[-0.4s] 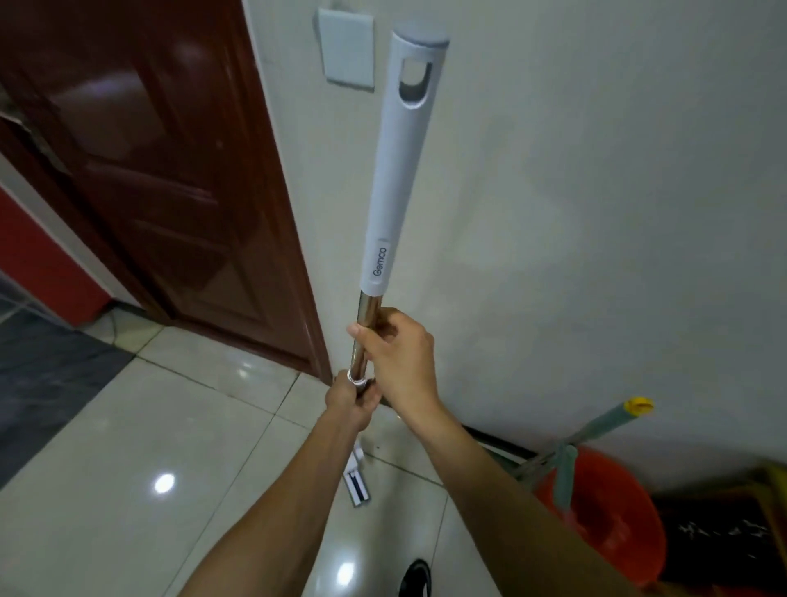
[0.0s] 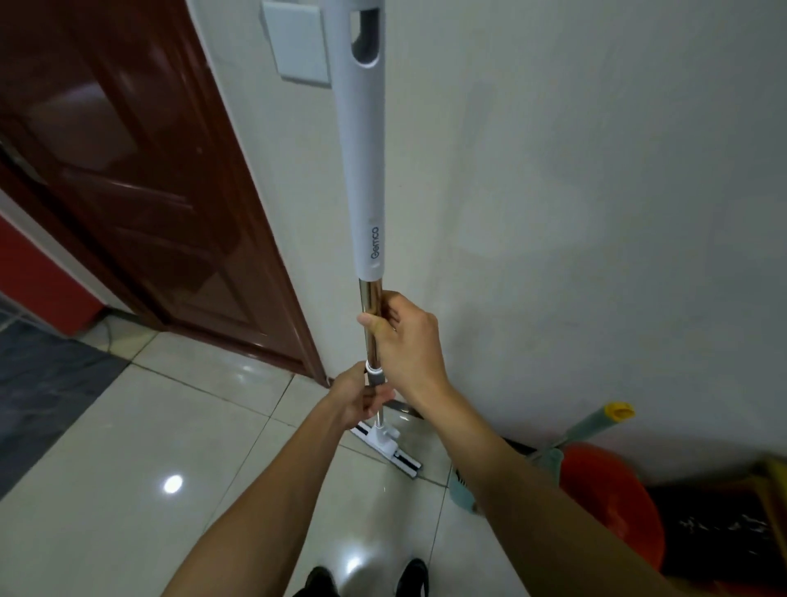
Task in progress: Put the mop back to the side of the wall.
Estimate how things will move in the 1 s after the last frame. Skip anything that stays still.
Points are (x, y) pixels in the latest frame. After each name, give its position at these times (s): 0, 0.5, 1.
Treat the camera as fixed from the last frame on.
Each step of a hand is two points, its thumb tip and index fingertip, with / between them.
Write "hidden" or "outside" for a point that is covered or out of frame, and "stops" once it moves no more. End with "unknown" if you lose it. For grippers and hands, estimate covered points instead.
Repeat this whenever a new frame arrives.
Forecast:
white mop with metal pole: (371, 305) (395, 292) (418, 255)
left hand: (377, 370)/(381, 376) (398, 371)/(395, 368) (405, 333)/(405, 328)
right hand: (360, 314)/(363, 304) (390, 293)/(390, 293) (405, 253)/(413, 239)

